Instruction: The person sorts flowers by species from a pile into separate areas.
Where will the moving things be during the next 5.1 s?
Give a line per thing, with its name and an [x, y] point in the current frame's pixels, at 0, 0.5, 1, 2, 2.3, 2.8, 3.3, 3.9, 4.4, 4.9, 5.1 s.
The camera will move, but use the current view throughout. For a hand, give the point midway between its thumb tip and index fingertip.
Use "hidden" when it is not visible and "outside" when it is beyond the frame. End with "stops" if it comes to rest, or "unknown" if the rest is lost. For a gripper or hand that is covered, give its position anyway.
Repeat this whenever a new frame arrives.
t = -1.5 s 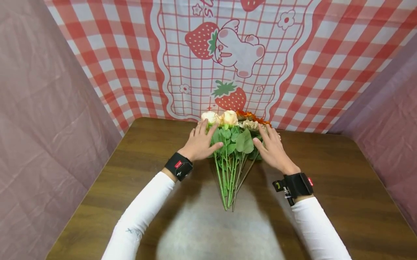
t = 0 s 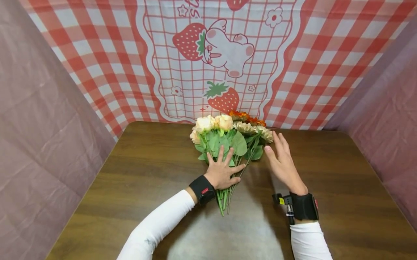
bunch of roses: [220, 149] [218, 150] [214, 151] hidden hidden hidden hidden hidden hidden [159, 150] [156, 150]
cream sunflower: [255, 148] [253, 150] [249, 149] hidden hidden hidden hidden hidden hidden [194, 144] [192, 144]
cream sunflower: [240, 142] [238, 142] [234, 143] hidden hidden hidden hidden hidden hidden [178, 139] [175, 139]
orange sunflower: [257, 123] [255, 125] [253, 125] hidden hidden hidden hidden hidden hidden [196, 120] [193, 120]
orange sunflower: [238, 118] [237, 118] [236, 118] hidden hidden hidden hidden hidden hidden [184, 115] [182, 115]

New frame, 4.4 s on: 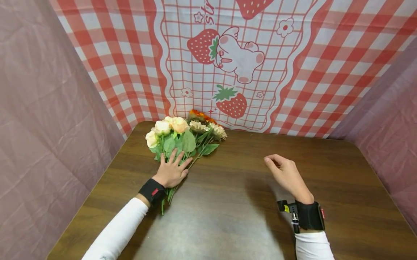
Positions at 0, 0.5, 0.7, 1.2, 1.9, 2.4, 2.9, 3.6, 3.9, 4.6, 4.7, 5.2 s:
bunch of roses: hidden [167, 150] [164, 149] [158, 149] [152, 149] [147, 148] [143, 148] stops
cream sunflower: hidden [202, 145] [199, 145] [193, 144] [186, 143] [182, 142] stops
cream sunflower: hidden [186, 139] [183, 139] [177, 139] [169, 139] [165, 138] [161, 137] [161, 136] [163, 137] stops
orange sunflower: hidden [205, 122] [202, 121] [193, 120] [192, 123] [183, 125] [174, 127] [178, 129] [179, 129] [184, 133] stops
orange sunflower: hidden [194, 116] [191, 116] [184, 115] [176, 115] [171, 115] [167, 115] stops
right hand: [268, 159] [268, 159] [268, 159] [267, 159] [265, 161] [262, 160] [260, 162] [259, 163] [259, 162] [260, 163] [259, 163] [255, 165]

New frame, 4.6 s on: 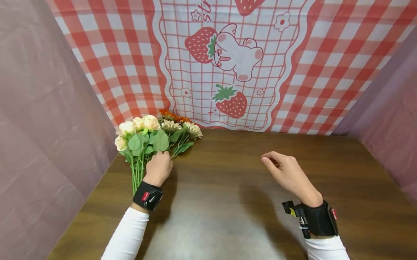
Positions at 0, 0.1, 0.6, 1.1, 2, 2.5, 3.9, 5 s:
cream sunflower: [180, 144] [180, 144] [181, 144] [184, 137] [209, 133] [222, 140] [338, 153] hidden
left hand: [173, 160] [172, 162] [169, 164] [173, 157] [215, 165] [226, 173] [208, 165] [173, 165]
right hand: [265, 160] [264, 160] [259, 163] [257, 164] [231, 174] [227, 173] [340, 173] unknown

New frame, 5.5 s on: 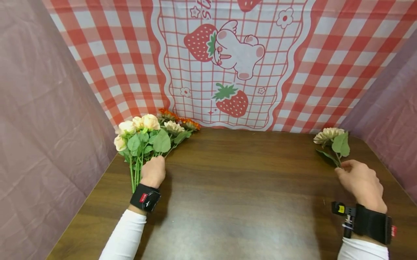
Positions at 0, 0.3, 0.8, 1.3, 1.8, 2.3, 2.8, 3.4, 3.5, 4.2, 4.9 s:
cream sunflower: [164, 141] [164, 141] [163, 141] [164, 142] [171, 140] [191, 133] [217, 140] [216, 149] [213, 149] [292, 135] [323, 148]
left hand: [165, 165] [164, 164] [160, 166] [160, 167] [162, 164] [178, 156] [213, 172] [227, 180] [227, 180] [221, 174] [222, 179]
right hand: [342, 166] [333, 165] [327, 164] [325, 163] [322, 163] [308, 160] [239, 175] [224, 177] [224, 177] [299, 155] [331, 169]

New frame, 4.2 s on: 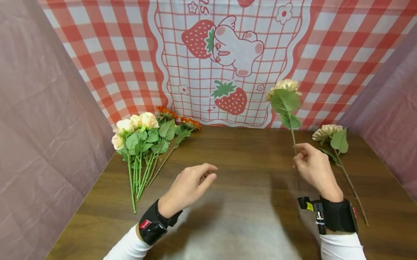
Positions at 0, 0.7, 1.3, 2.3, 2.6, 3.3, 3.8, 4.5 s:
cream sunflower: [293, 132] [323, 145] [324, 153] [325, 148] stops
orange sunflower: [178, 142] [178, 142] [178, 142] [178, 142] [180, 144] [220, 129] [249, 135] [290, 132]
left hand: [221, 172] [222, 177] [221, 179] [166, 171] [169, 172] [208, 177] [231, 188] [208, 167]
right hand: [298, 152] [329, 166] [335, 175] [325, 154] [306, 153] [237, 171] [239, 168] [289, 154]

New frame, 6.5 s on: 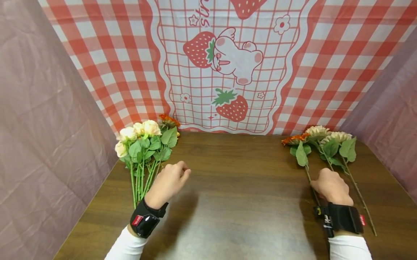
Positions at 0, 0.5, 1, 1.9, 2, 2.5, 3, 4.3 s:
orange sunflower: [166, 140] [166, 140] [167, 140] [182, 134] [188, 131] [231, 136] [255, 139] [299, 152]
left hand: [192, 170] [163, 173] [161, 174] [175, 173] [180, 172] [213, 185] [229, 188] [228, 189]
right hand: [318, 185] [310, 177] [306, 176] [292, 173] [285, 170] [234, 182] [243, 179] [303, 186]

